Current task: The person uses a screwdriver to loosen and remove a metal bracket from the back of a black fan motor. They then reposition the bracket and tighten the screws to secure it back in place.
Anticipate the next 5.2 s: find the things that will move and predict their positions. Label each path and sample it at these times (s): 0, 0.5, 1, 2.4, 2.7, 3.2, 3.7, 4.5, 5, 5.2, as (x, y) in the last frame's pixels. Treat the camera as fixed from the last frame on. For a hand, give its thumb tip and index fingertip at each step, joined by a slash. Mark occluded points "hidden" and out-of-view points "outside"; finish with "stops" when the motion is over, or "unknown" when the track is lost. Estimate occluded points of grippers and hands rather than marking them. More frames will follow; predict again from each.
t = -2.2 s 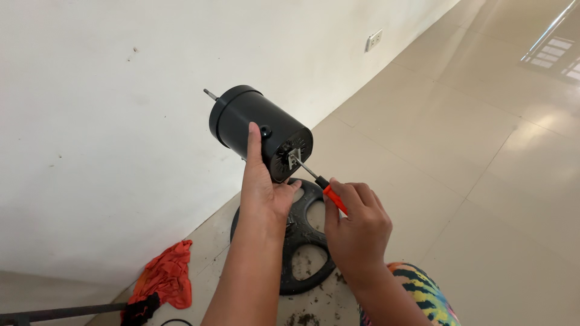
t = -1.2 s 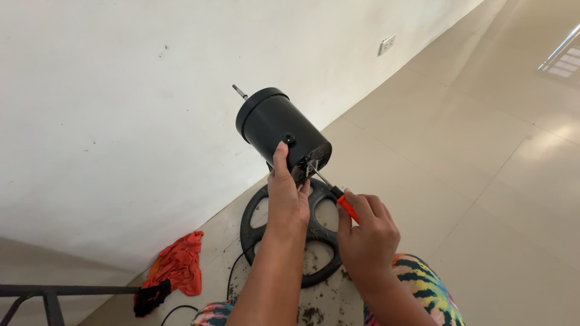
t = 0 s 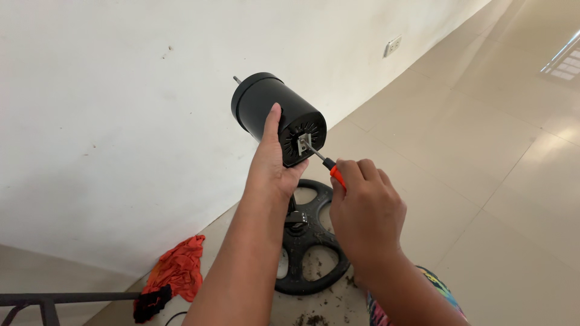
black fan motor on pedestal stand: (279, 118) (281, 114) (293, 119) (294, 118) (295, 119) (296, 118) (298, 117) stops
orange-handled screwdriver: (333, 168) (335, 162) (346, 168) (343, 173) (344, 172) (349, 170) (353, 161) (359, 152) (358, 162) (361, 159)
left hand: (274, 104)/(289, 124) (268, 111)/(246, 149) (308, 152)/(286, 80) (293, 149)/(285, 73) (294, 150)/(281, 72) (301, 145)/(281, 69) (304, 142)/(284, 66) (307, 143)/(285, 66) stops
right hand: (337, 180)/(339, 168) (336, 171)/(341, 159) (347, 176)/(351, 166) (342, 182)/(351, 170) (345, 182)/(357, 178) (339, 173)/(359, 175) (354, 175)/(359, 173) (364, 159)/(368, 153) (358, 174)/(373, 168) (360, 166)/(369, 161)

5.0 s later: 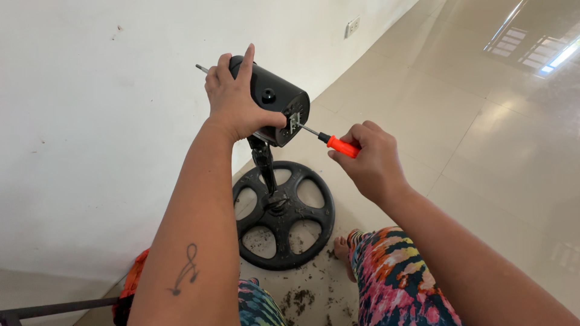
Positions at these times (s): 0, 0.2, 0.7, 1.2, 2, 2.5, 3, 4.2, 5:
orange-handled screwdriver: (331, 141) (333, 137) (329, 143) (329, 141) (324, 141) (327, 141) (320, 149) (331, 137) (325, 143)
right hand: (332, 153)/(346, 145) (334, 144)/(342, 138) (329, 153)/(338, 146) (329, 154)/(342, 146) (327, 142)/(334, 150) (326, 151)/(335, 142) (318, 142)/(314, 163) (334, 147)/(345, 147) (322, 152)/(332, 154)

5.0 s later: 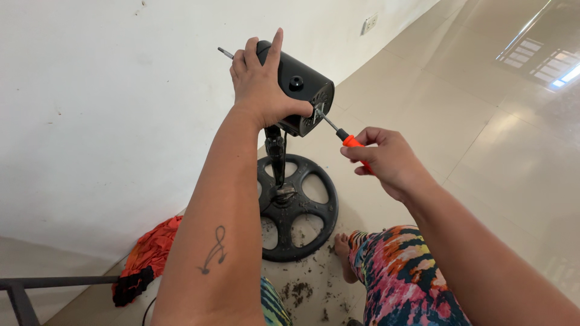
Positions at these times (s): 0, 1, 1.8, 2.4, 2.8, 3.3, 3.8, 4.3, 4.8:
orange-handled screwdriver: (347, 139) (354, 135) (350, 135) (347, 140) (348, 136) (344, 140) (337, 144) (346, 145) (348, 117)
right hand: (344, 148)/(353, 151) (352, 144)/(363, 135) (350, 146)/(364, 141) (352, 138)/(352, 147) (347, 144)/(358, 140) (338, 157)/(354, 148) (339, 138)/(349, 151) (328, 159)/(344, 157) (325, 125)/(333, 113)

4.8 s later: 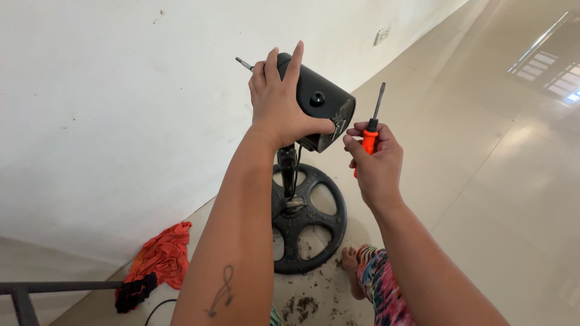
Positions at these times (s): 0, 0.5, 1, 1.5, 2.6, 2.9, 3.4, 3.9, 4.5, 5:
black fan motor on pedestal stand: (314, 101) (310, 102) (311, 97) (318, 98) (299, 108) (270, 107) (272, 126) (271, 136) (183, 136) (181, 137)
orange-handled screwdriver: (371, 131) (374, 118) (376, 123) (394, 125) (388, 144) (361, 147) (373, 156) (375, 154) (247, 114) (245, 121)
small metal bracket with screw: (338, 127) (350, 126) (352, 123) (365, 124) (353, 155) (326, 160) (337, 167) (343, 162) (218, 141) (216, 149)
left hand: (327, 131)/(299, 44) (307, 123)/(261, 97) (300, 144)/(295, 139) (308, 141)/(306, 133) (308, 131)/(285, 138) (262, 124)/(260, 119) (264, 140)/(257, 140) (263, 151)/(273, 150) (99, 126)/(194, 117) (98, 123)/(193, 117)
right hand: (346, 138)/(355, 126) (347, 129)/(358, 117) (350, 128)/(359, 128) (362, 132)/(373, 130) (357, 156)/(361, 148) (331, 162)/(329, 154) (343, 169)/(343, 161) (341, 166)/(348, 160) (219, 144)/(232, 138) (216, 147)/(233, 145)

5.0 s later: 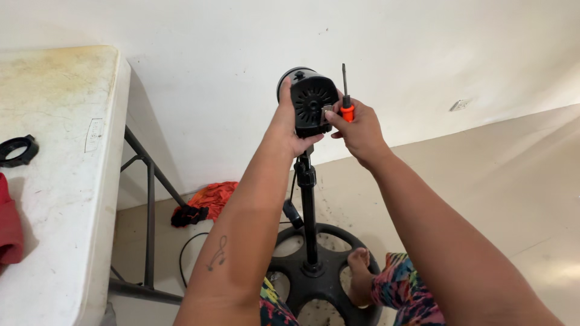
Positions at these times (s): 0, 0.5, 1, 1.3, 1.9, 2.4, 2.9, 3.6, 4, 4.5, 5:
black fan motor on pedestal stand: (309, 101) (311, 102) (314, 98) (322, 95) (329, 95) (324, 96) (313, 88) (305, 86) stops
orange-handled screwdriver: (347, 106) (350, 111) (352, 105) (362, 100) (374, 107) (374, 110) (374, 132) hidden hidden hidden hidden
small metal bracket with screw: (326, 113) (330, 117) (333, 108) (345, 105) (356, 109) (357, 113) (358, 132) hidden hidden hidden hidden
left hand: (281, 78)/(312, 97) (288, 87)/(319, 108) (309, 122)/(298, 120) (333, 134)/(299, 116) (351, 127)/(302, 97) (345, 121)/(297, 94) (335, 112)/(286, 85) (329, 108)/(277, 84) (328, 114)/(278, 89) (327, 115)/(279, 91) (323, 109)/(273, 86)
right hand: (326, 112)/(334, 116) (329, 116)/(337, 118) (334, 108)/(340, 112) (344, 104)/(349, 108) (357, 107)/(360, 108) (358, 111)/(360, 110) (360, 130)/(360, 132) (317, 157)/(316, 150) (308, 152)/(307, 147) (303, 150)/(303, 143) (309, 160)/(308, 155)

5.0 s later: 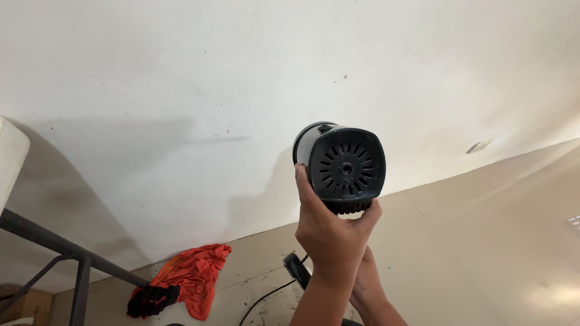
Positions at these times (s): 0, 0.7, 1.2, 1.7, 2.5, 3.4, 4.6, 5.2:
right hand: (334, 243)/(330, 230) (339, 237)/(332, 230) (340, 237)/(335, 227) (338, 238)/(334, 228) (339, 236)/(332, 226) (332, 231)/(330, 211) (338, 245)/(336, 231) (344, 244)/(344, 232)

